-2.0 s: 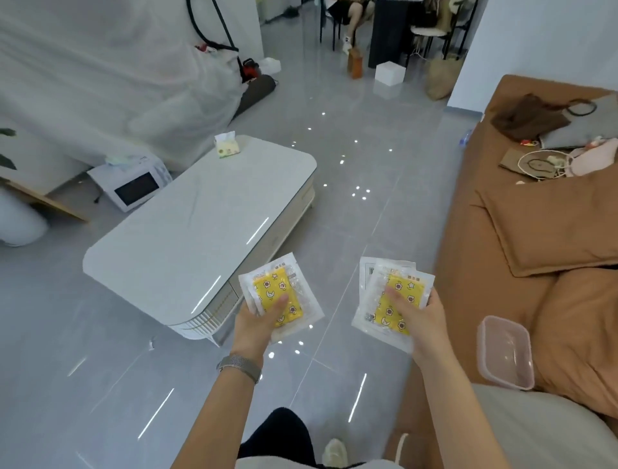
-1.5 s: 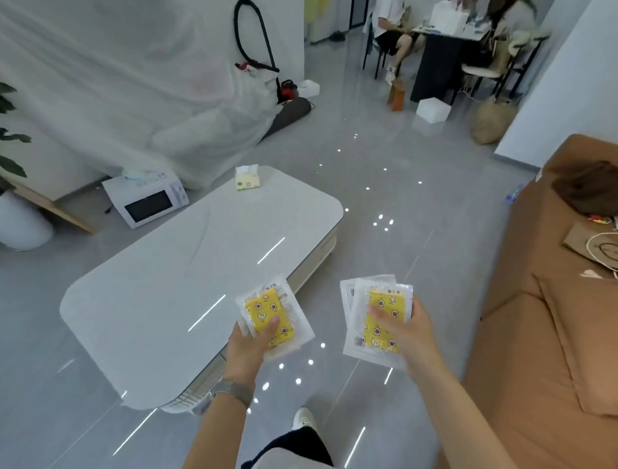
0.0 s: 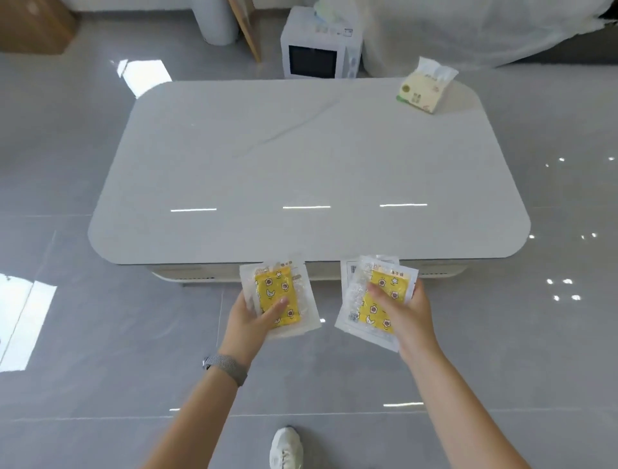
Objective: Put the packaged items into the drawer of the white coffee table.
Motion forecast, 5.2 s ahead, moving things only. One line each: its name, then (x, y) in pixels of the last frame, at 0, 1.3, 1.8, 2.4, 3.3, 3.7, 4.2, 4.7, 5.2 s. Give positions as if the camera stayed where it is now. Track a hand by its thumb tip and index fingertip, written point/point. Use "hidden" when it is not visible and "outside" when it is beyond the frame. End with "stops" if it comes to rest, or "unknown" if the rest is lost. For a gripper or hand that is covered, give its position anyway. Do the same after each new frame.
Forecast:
bunch of yellow and white packets: (279, 297) (282, 295) (273, 305) (269, 315) (296, 309) (345, 283) (360, 278) (362, 288) hidden
bunch of yellow and white packets: (379, 301) (315, 315) (321, 362) (384, 294) (373, 337) stops
white coffee table drawer: (319, 271) (319, 279) (319, 323) (315, 324) (315, 324) (315, 324) (315, 324) (315, 324) (315, 315)
left hand: (286, 297)/(277, 284) (283, 300)/(274, 286) (276, 312)/(273, 299) (275, 321)/(274, 306) (298, 308)/(303, 302) (311, 328)/(302, 316) (309, 324)/(300, 312) (307, 320)/(300, 308) (305, 316)/(301, 303)
right hand: (367, 285)/(384, 275) (312, 298)/(314, 295) (313, 354)/(312, 338) (384, 286)/(382, 282) (294, 306)/(289, 295) (340, 276)/(344, 277) (366, 277)/(374, 262) (357, 273)/(361, 261) (326, 323)/(325, 275)

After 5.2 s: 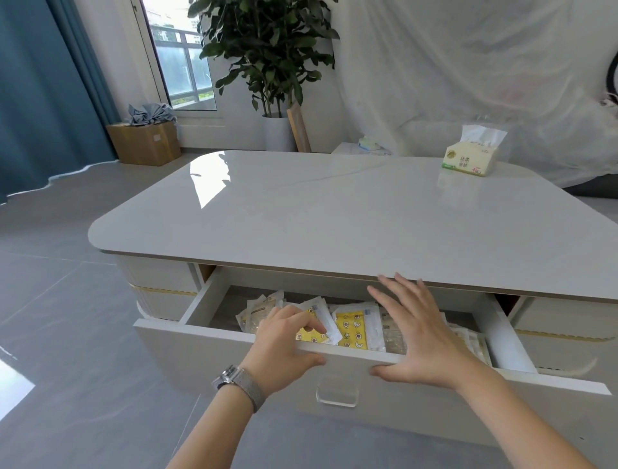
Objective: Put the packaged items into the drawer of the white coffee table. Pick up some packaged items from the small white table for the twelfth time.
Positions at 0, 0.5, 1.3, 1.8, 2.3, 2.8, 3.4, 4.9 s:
white coffee table drawer: (346, 366) (347, 334) (319, 311) (319, 311) (319, 311) hidden hidden hidden
left hand: (331, 353)/(326, 328) (301, 316)/(302, 306) (293, 307)/(303, 294) (289, 95)/(299, 79) outside unknown
right hand: (367, 372)/(368, 284) (365, 325)/(397, 269) (396, 302)/(402, 284) (423, 112)/(403, 116) outside outside unknown

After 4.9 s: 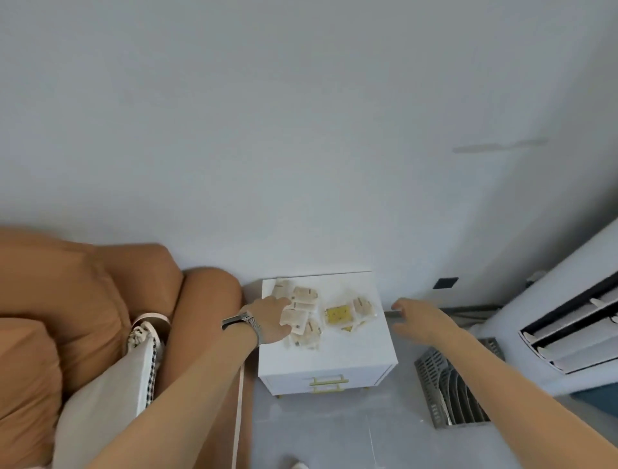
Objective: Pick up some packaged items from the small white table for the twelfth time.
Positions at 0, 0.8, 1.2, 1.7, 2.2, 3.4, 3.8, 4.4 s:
bunch of yellow-fronted packets: (338, 314) (338, 314) (335, 311) (333, 303) (305, 318) (304, 321) (307, 323) (306, 326)
bunch of white printed packets: (362, 308) (362, 308) (362, 308) (362, 308) (362, 308) (351, 314) (352, 315) (357, 309)
left hand: (291, 322)/(291, 296) (312, 322)/(312, 316) (313, 321)/(313, 315) (334, 303)/(334, 308) (307, 316)/(305, 314) (303, 312)/(302, 315) (306, 316)/(306, 317) (305, 319)/(305, 319)
right hand: (390, 325)/(391, 308) (342, 318)/(340, 301) (336, 319)/(337, 305) (337, 302)/(332, 300) (332, 327)/(336, 307) (353, 318)/(346, 298) (359, 321)/(355, 309) (364, 323)/(363, 315)

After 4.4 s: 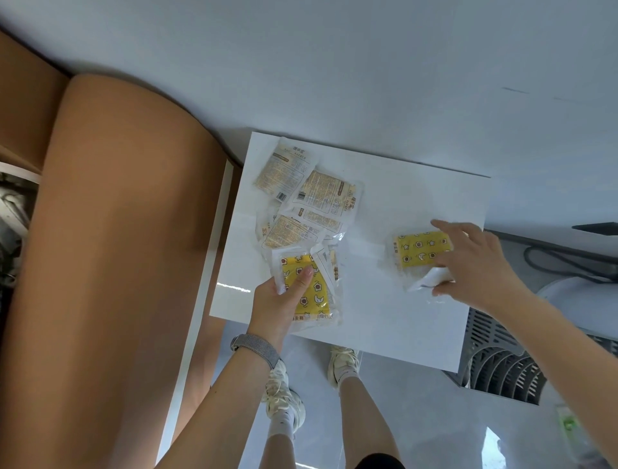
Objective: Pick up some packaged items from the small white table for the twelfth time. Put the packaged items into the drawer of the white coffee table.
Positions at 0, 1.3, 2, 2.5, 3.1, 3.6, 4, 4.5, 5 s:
bunch of yellow-fronted packets: (306, 285) (216, 315) hidden hidden hidden hidden hidden hidden outside
bunch of white printed packets: (427, 259) (409, 329) hidden hidden hidden hidden hidden hidden outside
left hand: (308, 267)/(308, 265) (220, 290)/(233, 285) unknown
right hand: (430, 294)/(434, 276) (375, 285)/(393, 276) unknown

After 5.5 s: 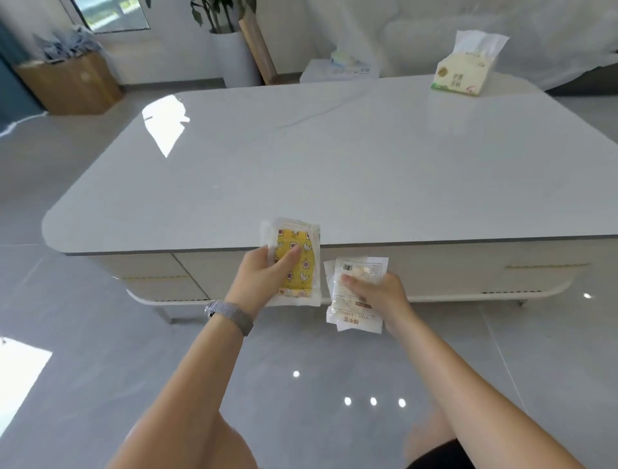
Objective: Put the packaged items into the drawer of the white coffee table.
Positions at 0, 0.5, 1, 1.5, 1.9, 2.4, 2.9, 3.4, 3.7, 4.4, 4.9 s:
white coffee table drawer: (326, 273) (326, 273) (323, 274) (322, 278) (344, 290) (342, 298) (342, 327) (342, 342) stops
bunch of yellow-fronted packets: (293, 263) (271, 271) (269, 266) (269, 281) (273, 272) (269, 291) (258, 294) (280, 272) (279, 272) (308, 293) (258, 304)
bunch of white printed packets: (356, 294) (335, 296) (330, 295) (331, 302) (331, 330) (402, 282) (396, 279) (424, 297) (424, 301) (416, 307) (416, 307)
left hand: (299, 248)/(302, 262) (280, 253)/(281, 266) (281, 245)/(271, 264) (280, 266)/(273, 282) (283, 256)/(283, 264) (284, 276)/(269, 290) (274, 279)/(269, 288) (293, 257)/(287, 272) (290, 256)/(275, 276) (315, 273)/(303, 276) (272, 342)/(249, 340)
right hand: (342, 281)/(349, 279) (322, 286)/(329, 283) (316, 286)/(323, 281) (316, 292)/(324, 288) (313, 322)/(326, 311) (385, 266)/(389, 257) (383, 261)/(380, 254) (405, 287)/(432, 266) (415, 292)/(433, 262) (314, 265)/(312, 262) (254, 301)/(264, 287)

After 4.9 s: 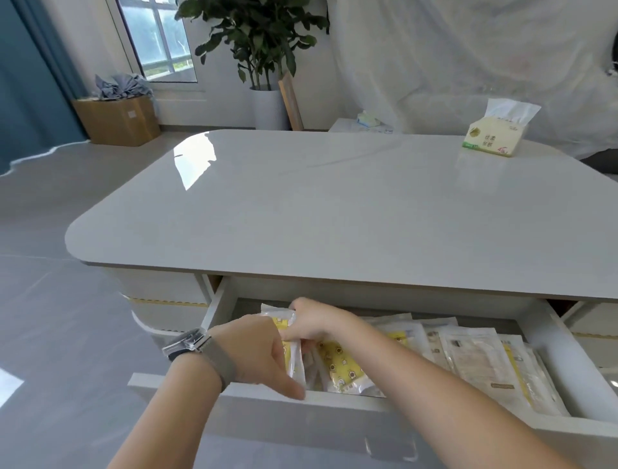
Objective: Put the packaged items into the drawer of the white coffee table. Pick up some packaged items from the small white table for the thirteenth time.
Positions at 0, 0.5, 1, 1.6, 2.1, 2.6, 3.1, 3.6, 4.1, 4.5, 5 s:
white coffee table drawer: (386, 406) (386, 406) (392, 389) (389, 344) (382, 319) (379, 292) (379, 292) (379, 292) (379, 292) hidden hidden
left hand: (306, 392)/(277, 385) (318, 406)/(287, 390) (320, 388)/(326, 304) (324, 314)/(294, 277) (318, 297)/(298, 285) (335, 289)/(309, 288) (347, 172)/(331, 183) outside unknown
right hand: (279, 340)/(289, 325) (314, 333)/(313, 327) (413, 399)/(414, 289) (418, 323)/(413, 275) (418, 302)/(421, 289) (425, 290)/(427, 292) (455, 201)/(439, 214) outside unknown

